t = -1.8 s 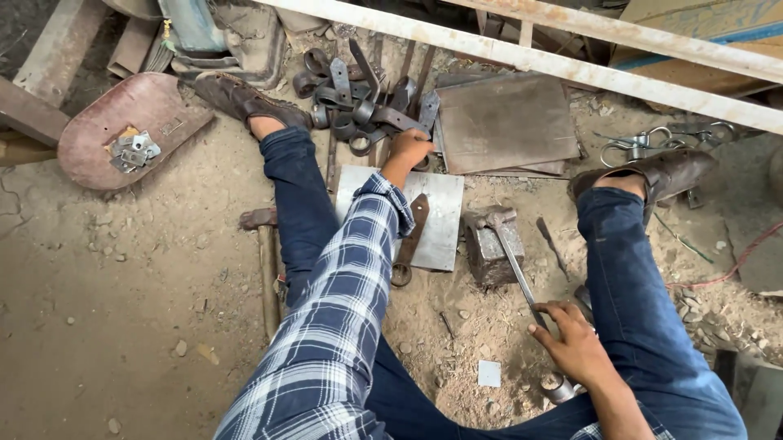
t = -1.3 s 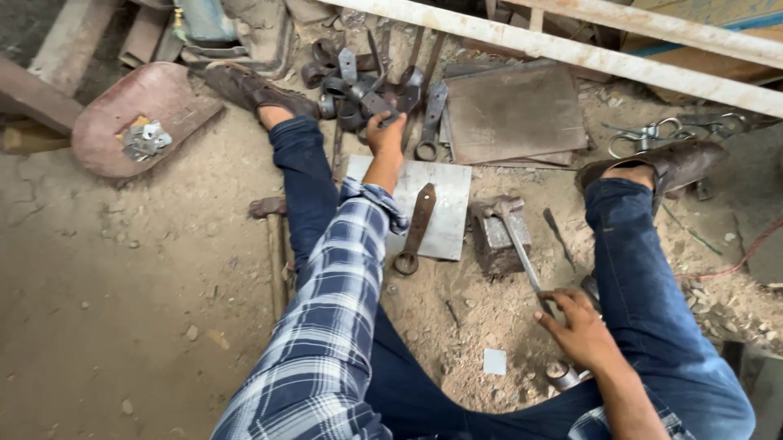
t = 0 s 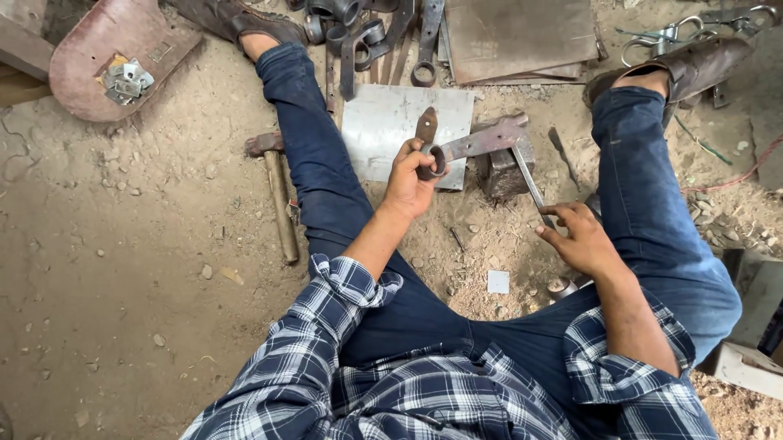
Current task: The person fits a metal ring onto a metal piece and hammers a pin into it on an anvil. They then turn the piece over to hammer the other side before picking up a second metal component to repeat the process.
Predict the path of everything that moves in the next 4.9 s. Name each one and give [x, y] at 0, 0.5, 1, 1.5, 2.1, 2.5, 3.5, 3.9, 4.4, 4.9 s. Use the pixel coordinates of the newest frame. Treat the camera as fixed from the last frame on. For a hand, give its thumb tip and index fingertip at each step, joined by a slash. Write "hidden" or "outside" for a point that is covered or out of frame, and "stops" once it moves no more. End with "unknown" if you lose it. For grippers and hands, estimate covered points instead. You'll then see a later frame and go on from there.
bent gray steel strap with ring end: hidden hidden hidden hidden hidden hidden [666, 313] [668, 242] [705, 213] [758, 172]
rusty brown strap with ring end: [425, 134] [425, 134] [425, 134] [422, 156] [417, 108] [379, 18] [393, 33] stops
dark gray steel strap with ring end: [471, 144] [445, 122] [422, 24] [393, 59] stops
left hand: [429, 159]/[419, 146] [410, 144]/[397, 136] [389, 46]/[378, 36] [418, 208]/[404, 182] [423, 147]/[406, 149] [424, 68]/[416, 50] [452, 178]/[460, 176] [450, 180]/[455, 174] [449, 181]/[451, 173] [437, 175]/[444, 159]
right hand: [536, 230]/[542, 209] [537, 232]/[539, 212] [537, 238]/[538, 217] [533, 243]/[535, 220] [531, 245]/[531, 222] [531, 243]/[532, 221] [644, 316]/[652, 304] [667, 247]/[701, 236] [685, 238]/[690, 247] outside

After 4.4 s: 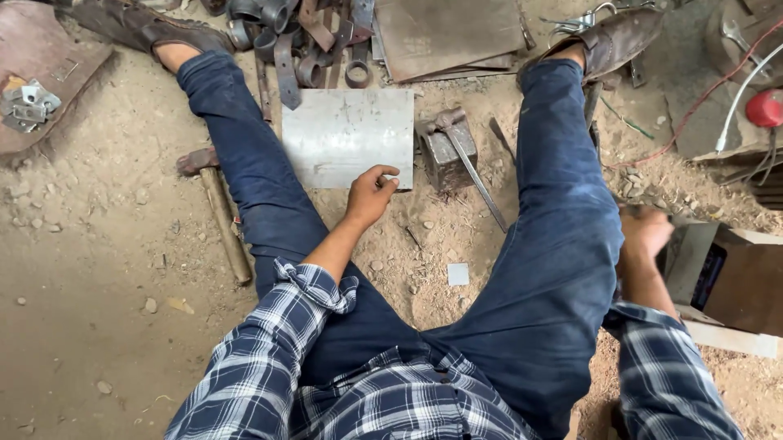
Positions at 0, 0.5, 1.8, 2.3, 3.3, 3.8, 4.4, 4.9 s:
ball-peen hammer with steel handle: [470, 166] [470, 166] [469, 169] [514, 131] [474, 162] [472, 166] [552, 122] [499, 138]
bent gray steel strap with ring end: [637, 186] [678, 145] [422, 167] [415, 166] [428, 149] [419, 152] stops
left hand: [395, 182]/[396, 173] [381, 177]/[386, 160] [397, 190]/[388, 166] [393, 181]/[383, 153] [414, 172]/[398, 146] [410, 175]/[378, 137] [402, 175]/[389, 152] [404, 176]/[389, 151]
right hand: [623, 209]/[629, 217] [714, 194]/[707, 188] [478, 196]/[486, 176] [517, 170]/[504, 186] [483, 189]/[484, 217] [479, 192]/[470, 209] [542, 174]/[517, 183] [491, 170]/[485, 195]

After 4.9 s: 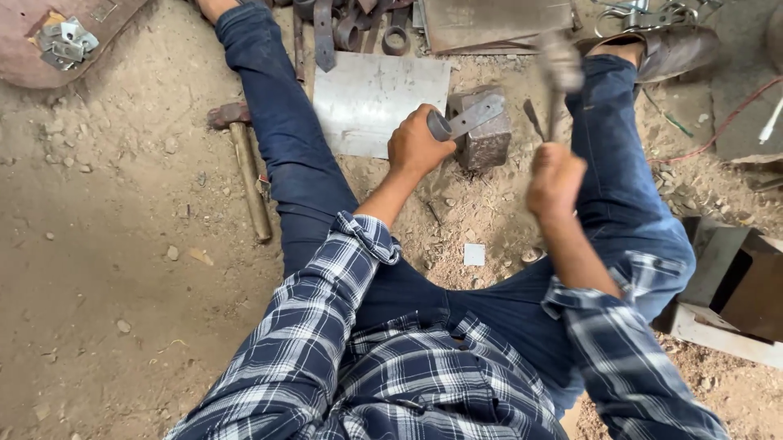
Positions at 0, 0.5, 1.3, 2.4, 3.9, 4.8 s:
ball-peen hammer with steel handle: [557, 112] [594, 112] [563, 104] [521, 144] [526, 146] [635, 126]
bent gray steel strap with ring end: [466, 120] [467, 120] [464, 120] [470, 122] [483, 119] [471, 121]
left hand: [450, 143]/[437, 116] [449, 145]/[438, 120] [447, 147]/[435, 118] [454, 142]/[439, 123] [465, 141]/[454, 110] [455, 150]/[448, 120]
right hand: [545, 143]/[532, 171] [573, 145]/[558, 162] [553, 145]/[553, 171] [525, 176]/[522, 190] [521, 182]/[526, 196] [590, 153]/[573, 152]

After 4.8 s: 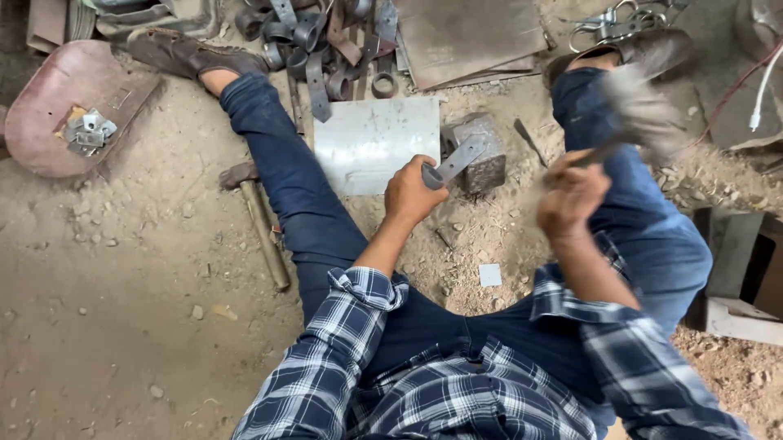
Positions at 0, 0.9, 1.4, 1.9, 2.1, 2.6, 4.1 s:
ball-peen hammer with steel handle: [606, 147] [512, 131] [550, 134] [513, 168] [507, 170] [637, 141] [536, 162]
right hand: [570, 177]/[554, 177] [523, 169]/[530, 187] [553, 173]/[537, 197] [524, 193]/[519, 217] [517, 198]/[513, 220] [600, 174]/[568, 177] [548, 198]/[538, 220]

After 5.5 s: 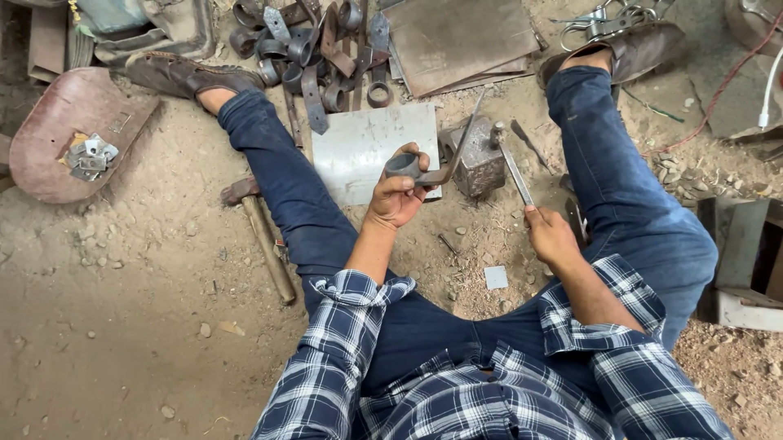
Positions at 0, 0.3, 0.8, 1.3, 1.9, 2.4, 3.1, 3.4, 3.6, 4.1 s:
ball-peen hammer with steel handle: [515, 175] [516, 176] [515, 176] [515, 175] [515, 177] [515, 178] [526, 156] [542, 162] [517, 159] [504, 157]
bent gray steel strap with ring end: [448, 165] [444, 160] [435, 135] [462, 147] [464, 148] [469, 146] [457, 153] [459, 151] [454, 149] [451, 153]
left hand: [410, 182]/[418, 148] [401, 182]/[413, 150] [401, 167]/[427, 145] [419, 171]/[453, 162] [419, 171]/[446, 161] [422, 171]/[439, 169] [463, 181]/[439, 163] [467, 184]/[438, 146] [464, 185]/[436, 147] [461, 188]/[441, 155]
right hand: [530, 206]/[528, 229] [530, 207]/[529, 228] [529, 207]/[530, 225] [528, 207]/[529, 230] [527, 208]/[529, 230] [527, 209]/[526, 229] [533, 196]/[528, 215] [534, 197]/[532, 219] [526, 197]/[527, 222] [512, 199]/[517, 213]

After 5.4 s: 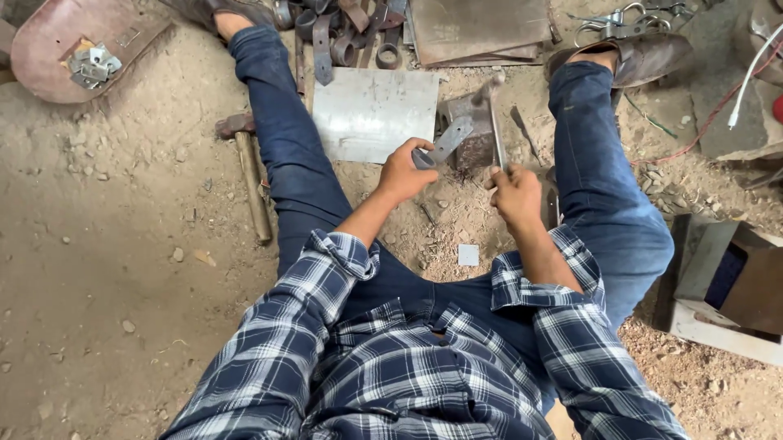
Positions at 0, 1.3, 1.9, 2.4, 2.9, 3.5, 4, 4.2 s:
ball-peen hammer with steel handle: [497, 130] [483, 156] [486, 153] [528, 159] [537, 154] stops
bent gray steel strap with ring end: [445, 143] [445, 143] [445, 144] [465, 104] [431, 94] [410, 90] stops
left hand: [435, 175]/[433, 149] [437, 160]/[420, 136] [439, 161]/[421, 145] [451, 131]/[439, 110] [406, 121]/[442, 126] [386, 111]/[426, 117] [373, 112]/[411, 121] [374, 113]/[413, 121]
right hand: [491, 171]/[487, 178] [482, 192]/[485, 198] [487, 183]/[487, 196] [526, 171]/[512, 189] [534, 163]/[516, 184] stops

